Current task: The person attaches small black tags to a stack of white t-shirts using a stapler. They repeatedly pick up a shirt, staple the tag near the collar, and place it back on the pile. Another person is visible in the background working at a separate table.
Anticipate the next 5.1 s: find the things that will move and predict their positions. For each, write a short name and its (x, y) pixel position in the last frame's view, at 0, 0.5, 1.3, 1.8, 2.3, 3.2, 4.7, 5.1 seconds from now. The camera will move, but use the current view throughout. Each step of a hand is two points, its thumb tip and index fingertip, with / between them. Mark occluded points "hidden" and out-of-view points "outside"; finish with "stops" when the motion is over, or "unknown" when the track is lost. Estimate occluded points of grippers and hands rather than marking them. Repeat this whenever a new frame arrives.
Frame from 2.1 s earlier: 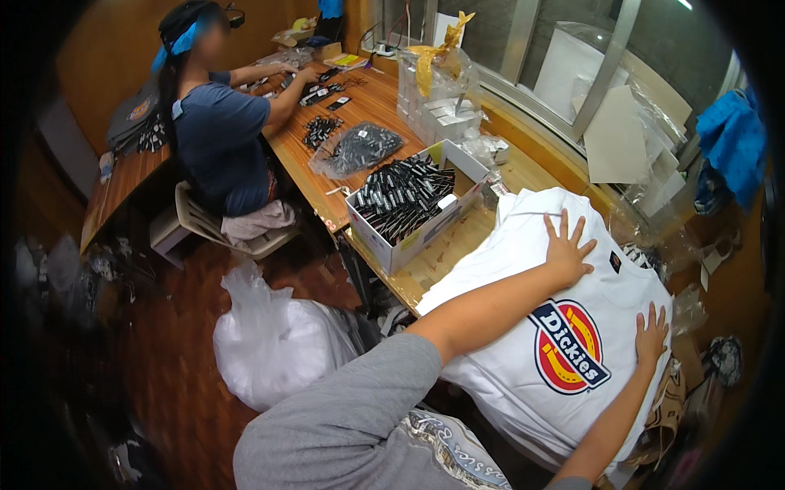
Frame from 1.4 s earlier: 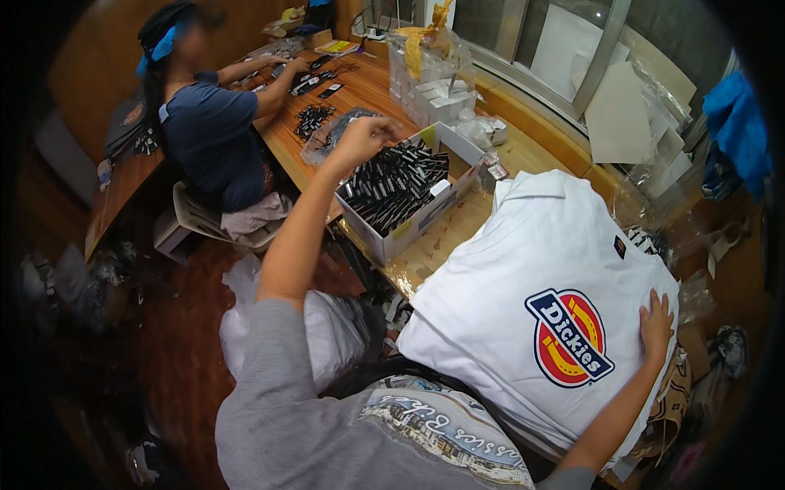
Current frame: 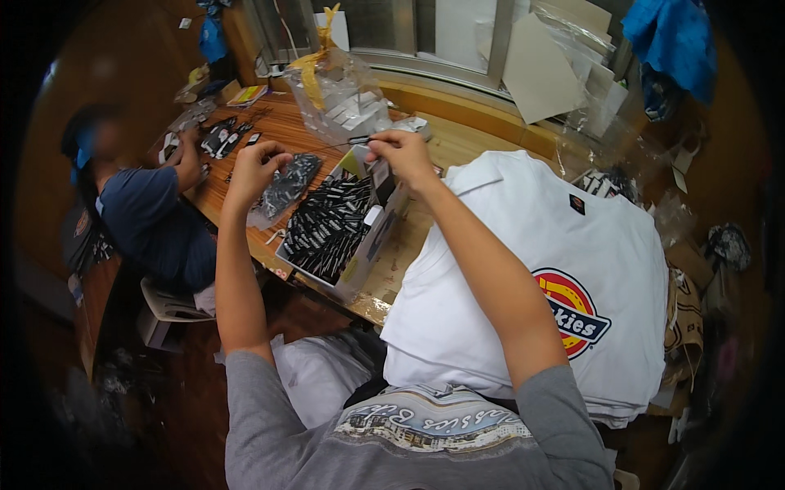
black hang tag with string: (383, 179) (510, 220) (642, 276) (646, 276) (638, 279) (642, 275) stops
left hand: (287, 155)/(286, 157) (454, 156)/(456, 146) (573, 218)/(574, 203) (579, 204)/(576, 204) (568, 202)/(564, 194) (574, 196)/(572, 197) (577, 197)/(570, 195) (571, 197)/(565, 193)
right hand: (372, 145)/(368, 141) (590, 197)/(591, 193) (610, 198)/(609, 195) (602, 201)/(601, 201) (589, 201)/(588, 201) (582, 204)/(580, 204) stops

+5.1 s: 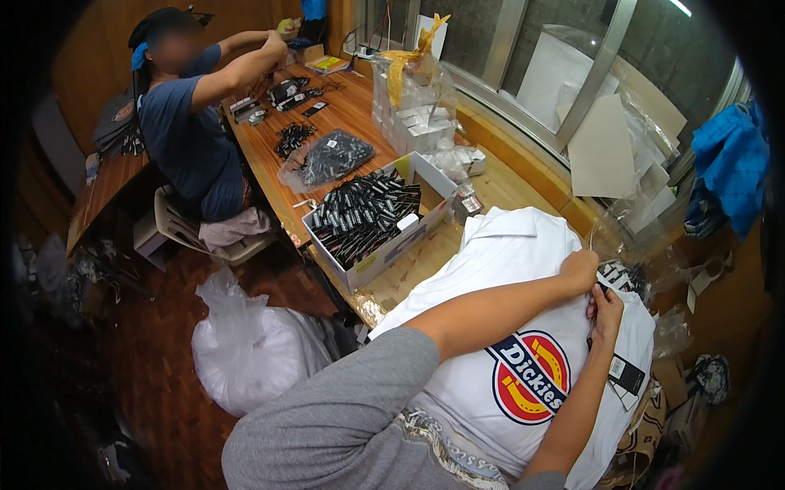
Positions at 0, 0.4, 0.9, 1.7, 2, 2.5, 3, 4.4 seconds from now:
black hang tag with string: (626, 374) (626, 376) (625, 376) (599, 359) (605, 372) (596, 361) (599, 364) (609, 366)
left hand: (591, 279)/(586, 273) (598, 276)/(594, 277) (593, 267)/(595, 264) (611, 265)/(610, 254) (611, 286)/(609, 284) (598, 296)/(606, 294) (597, 302)/(608, 288) (583, 315)/(599, 294)
right hand: (596, 284)/(594, 292) (607, 284)/(602, 290) (608, 286)/(603, 290) (603, 326)/(607, 321) (590, 310)/(593, 307) (600, 313)/(598, 306) (597, 313)/(594, 306) (589, 319)/(586, 315)

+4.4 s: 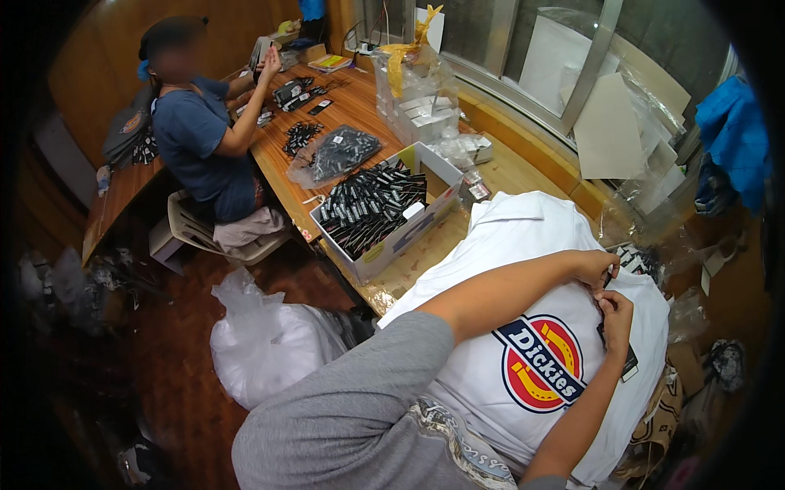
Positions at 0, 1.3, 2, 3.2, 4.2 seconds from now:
black hang tag with string: (623, 352) (597, 335) (604, 337) (592, 337) (592, 335)
left hand: (595, 299)/(610, 277) (590, 234)/(588, 221) (486, 153)/(487, 154) (590, 272)/(591, 270) (596, 282)/(602, 280)
right hand: (601, 303)/(598, 299) (655, 304)/(653, 298) (675, 313)/(678, 315) (591, 299)/(594, 299) (604, 293)/(600, 293)

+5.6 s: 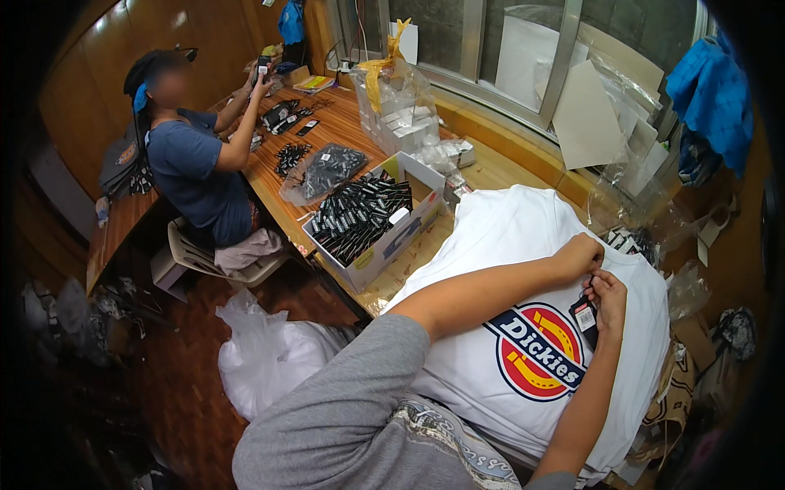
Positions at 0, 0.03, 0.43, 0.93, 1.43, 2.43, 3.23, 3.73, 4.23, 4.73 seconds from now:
white Dickies t-shirt: (540, 326) (540, 326) (540, 326) (542, 326) (539, 322) (509, 343) stops
black hang tag with string: hidden hidden hidden hidden hidden hidden (400, 170) (535, 222) (633, 320) (626, 337)
left hand: (593, 270)/(595, 263) (593, 271)/(595, 264) (591, 272)/(591, 269) (535, 201)/(533, 193) (491, 187)/(484, 181) (345, 142)/(354, 140) (402, 165)/(396, 159) (561, 174)/(555, 177) (589, 241)/(588, 238) (586, 250)/(590, 243)
right hand: (593, 277)/(592, 272) (593, 277)/(591, 272) (591, 279)/(588, 275) (671, 277)/(667, 276) (657, 291)/(661, 297) (677, 313)/(673, 307) (543, 265)/(543, 264) (545, 210)/(569, 157) (630, 279)/(636, 258) (610, 251)/(609, 250)

